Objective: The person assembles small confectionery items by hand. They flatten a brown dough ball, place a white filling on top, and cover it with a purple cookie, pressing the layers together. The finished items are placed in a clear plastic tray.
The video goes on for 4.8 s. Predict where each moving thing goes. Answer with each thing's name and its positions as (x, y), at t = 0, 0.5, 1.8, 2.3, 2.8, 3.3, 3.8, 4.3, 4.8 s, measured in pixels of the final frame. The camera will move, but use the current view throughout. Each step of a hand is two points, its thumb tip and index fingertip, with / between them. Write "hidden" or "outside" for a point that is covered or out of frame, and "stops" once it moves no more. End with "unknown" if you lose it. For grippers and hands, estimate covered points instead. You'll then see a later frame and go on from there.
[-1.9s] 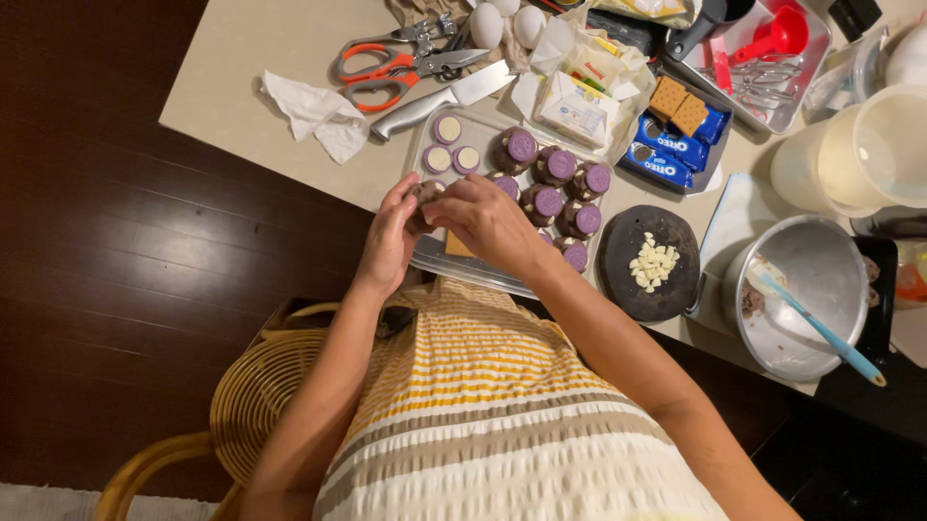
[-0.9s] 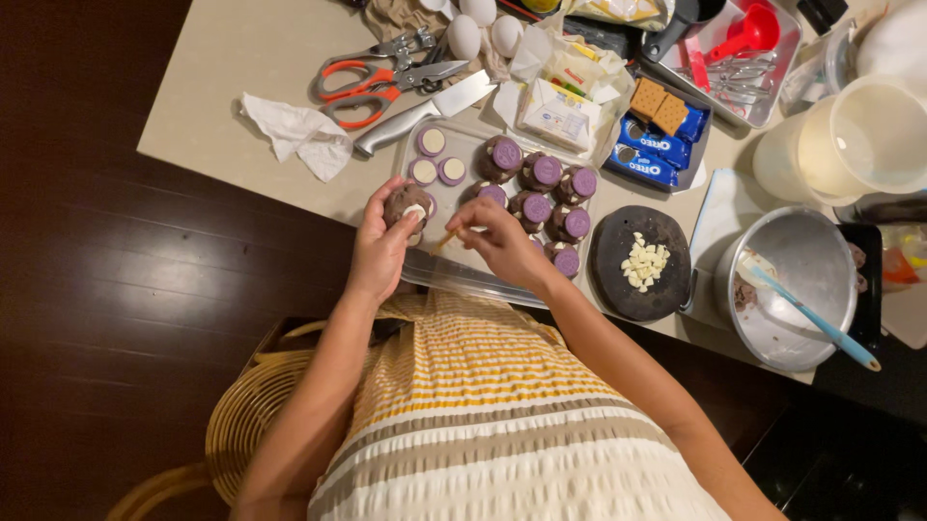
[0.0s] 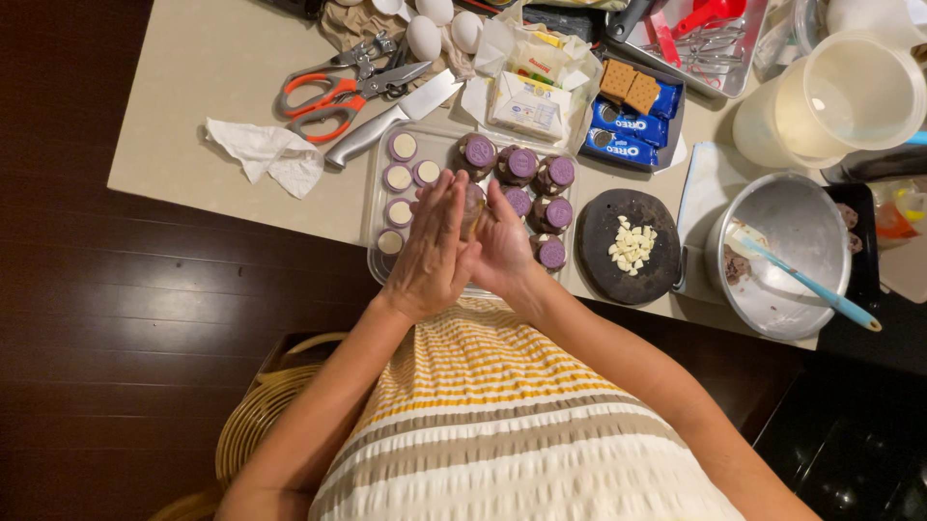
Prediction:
brown dough ball: (469, 211) hidden (465, 211) (468, 216) (467, 222) (487, 235) (555, 265) (568, 280) (581, 292)
left hand: (475, 241)/(458, 183) (499, 233)/(493, 212) (439, 198)/(456, 176) (439, 198)/(460, 179) (435, 198)/(465, 181) (460, 208)/(494, 197) (506, 201)/(585, 232) (573, 236)/(626, 249) (571, 219)/(639, 239)
right hand: (492, 183)/(442, 179) (482, 190)/(438, 183) (467, 226)/(477, 203) (467, 239)/(469, 213) (468, 255)/(481, 201) (493, 240)/(492, 200) (541, 267)/(552, 232) (579, 289)/(577, 260) (576, 302)/(588, 255)

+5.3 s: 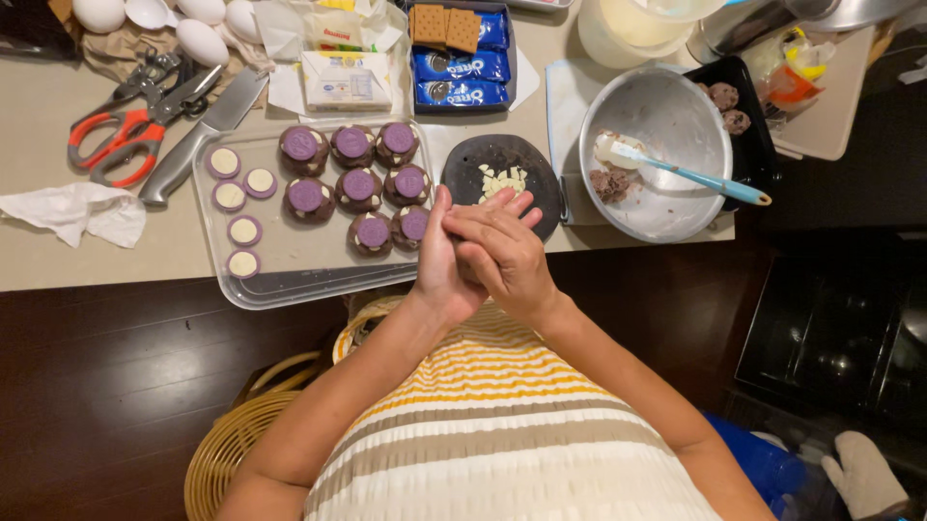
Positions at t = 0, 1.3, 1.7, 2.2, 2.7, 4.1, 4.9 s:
brown dough ball: (466, 260) (487, 261) (486, 255) (485, 248) (467, 247) (484, 262) (471, 248)
left hand: (434, 187)/(513, 187) (454, 198)/(526, 203) (427, 199)/(496, 179) (431, 191)/(508, 196) (420, 193)/(492, 176) (430, 183)/(517, 201) (434, 190)/(501, 187)
right hand: (462, 244)/(450, 215) (497, 295)/(452, 224) (452, 264)/(455, 204) (449, 255)/(453, 221) (442, 273)/(456, 222) (454, 265)/(459, 238) (467, 296)/(475, 187)

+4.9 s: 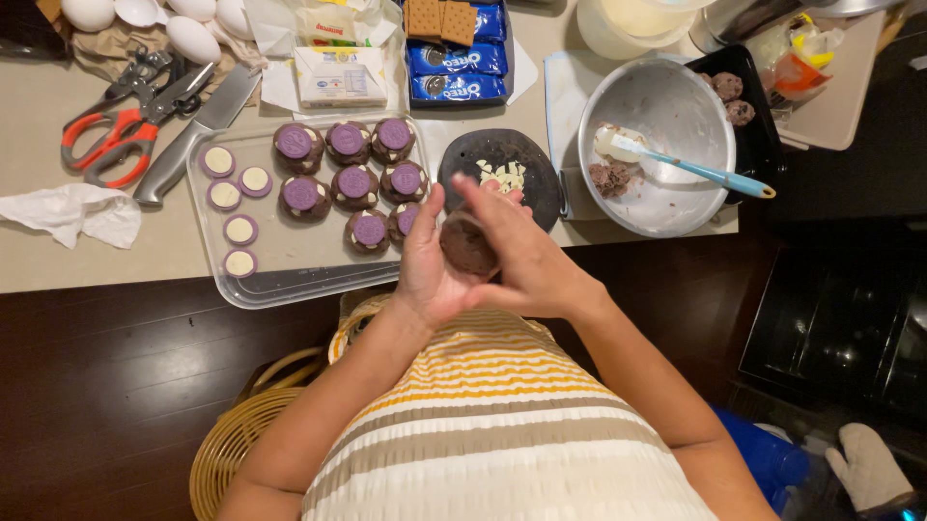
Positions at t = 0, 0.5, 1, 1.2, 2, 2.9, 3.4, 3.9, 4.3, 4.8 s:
brown dough ball: (469, 245) (463, 245) (467, 251) (461, 250) (473, 253) (465, 269) (427, 254) (429, 256) (445, 248) (456, 246)
left hand: (431, 186)/(499, 182) (445, 195)/(489, 195) (447, 196)/(513, 197) (436, 193)/(500, 192) (449, 196)/(501, 199) (426, 208)/(495, 219) (406, 215)/(440, 215) (406, 219)/(431, 227) (424, 221)/(448, 219) (440, 225)/(465, 217)
right hand: (465, 294)/(472, 183) (470, 267)/(476, 224) (465, 310)/(456, 234) (466, 307)/(454, 229) (475, 299)/(462, 245) (440, 284)/(451, 237) (529, 183)/(527, 173) (501, 187)/(498, 180) (504, 196)/(504, 189) (491, 241)/(490, 231)

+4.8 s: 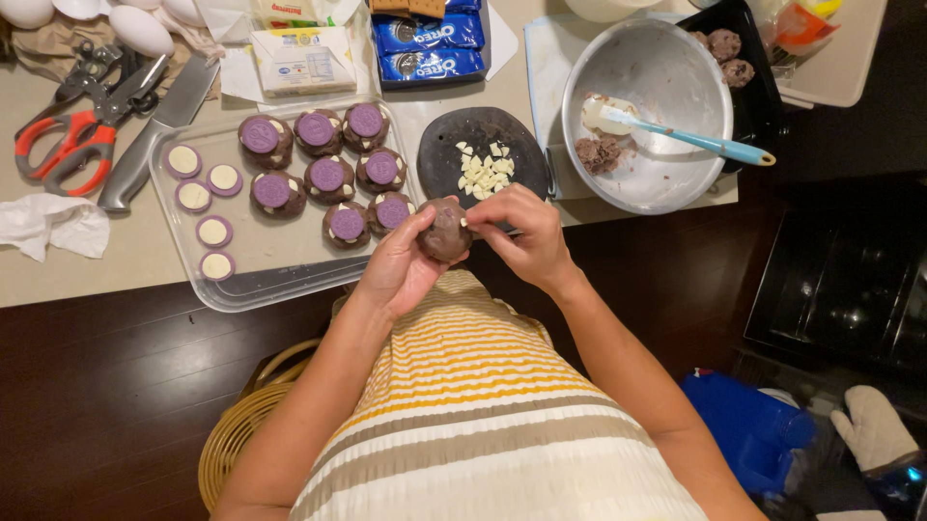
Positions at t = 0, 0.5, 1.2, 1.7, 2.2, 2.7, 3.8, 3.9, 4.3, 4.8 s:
white chocolate chunk: (463, 221) (474, 229) (480, 227) (479, 233) (467, 229) (455, 230) (458, 224) (458, 224) (459, 224) (465, 228)
left hand: (426, 211)/(452, 201) (436, 215)/(464, 205) (442, 215)/(467, 200) (449, 223)/(469, 204) (454, 229)/(459, 202) (441, 229)/(444, 205) (419, 208)/(443, 200) stops
right hand: (479, 226)/(477, 215) (483, 231)/(484, 226) (493, 234)/(487, 218) (489, 235)/(483, 219) (521, 171)/(512, 153) (481, 161)/(473, 148) (489, 163)/(476, 142) (489, 162)/(475, 144) (496, 153)/(492, 137) (505, 147)/(501, 133)

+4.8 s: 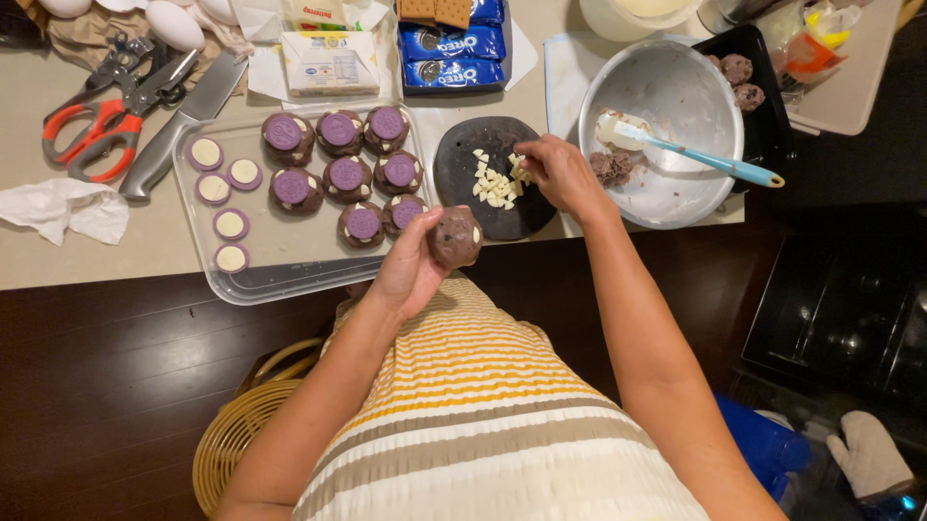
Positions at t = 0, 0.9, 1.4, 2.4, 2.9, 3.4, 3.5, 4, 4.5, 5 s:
brown dough ball: (455, 237) (450, 226) (460, 218) (467, 215) (461, 218) (442, 229) (438, 228) (455, 209) (429, 191) (435, 203)
white chocolate chunk: (475, 234) (471, 215) (483, 203) (488, 198) hidden hidden hidden hidden (455, 178) (459, 190)
white chocolate chunk: hidden hidden (480, 236) (474, 235) (462, 243) (450, 252) (451, 248) (460, 231) (436, 209) (442, 221)
left hand: (432, 210)/(464, 212) (424, 203)/(455, 200) (422, 193)/(463, 183) (426, 197)/(466, 179) (424, 205)/(461, 182) (411, 204)/(453, 197) (410, 206)/(451, 199) (429, 194)/(462, 182) (423, 188)/(436, 161) (417, 189)/(441, 173)
right hand: (517, 158)/(513, 144) (520, 172)/(514, 164) (489, 240)/(487, 235) (482, 242)/(498, 198) (463, 235)/(486, 188) (444, 283)/(432, 233) (442, 289)/(432, 237) (462, 248)/(463, 214) (518, 190)/(510, 178) (496, 243)/(506, 231)

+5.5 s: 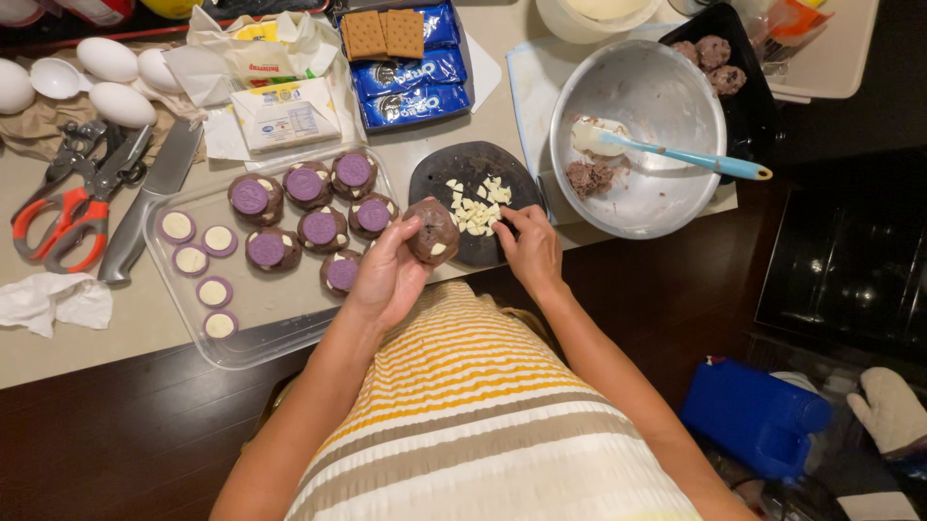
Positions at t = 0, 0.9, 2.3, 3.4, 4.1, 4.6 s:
brown dough ball: (430, 232) (451, 255) (455, 249) (460, 236) (464, 244) (420, 249)
white chocolate chunk: (437, 249) (442, 275) (445, 267) (457, 260) (465, 271) (430, 270)
white chocolate chunk: hidden (469, 226) hidden (457, 214) (457, 224) (402, 233)
left hand: (412, 220)/(434, 201) (444, 204)/(477, 240) (453, 219)/(473, 225) (439, 204)/(474, 202) (424, 190)/(489, 209) (365, 218)/(429, 213)
right hand: (495, 224)/(503, 208) (484, 230)/(478, 221) (491, 225)/(465, 215) (493, 191)/(464, 170) (513, 213)/(459, 146) (438, 267)/(411, 172)

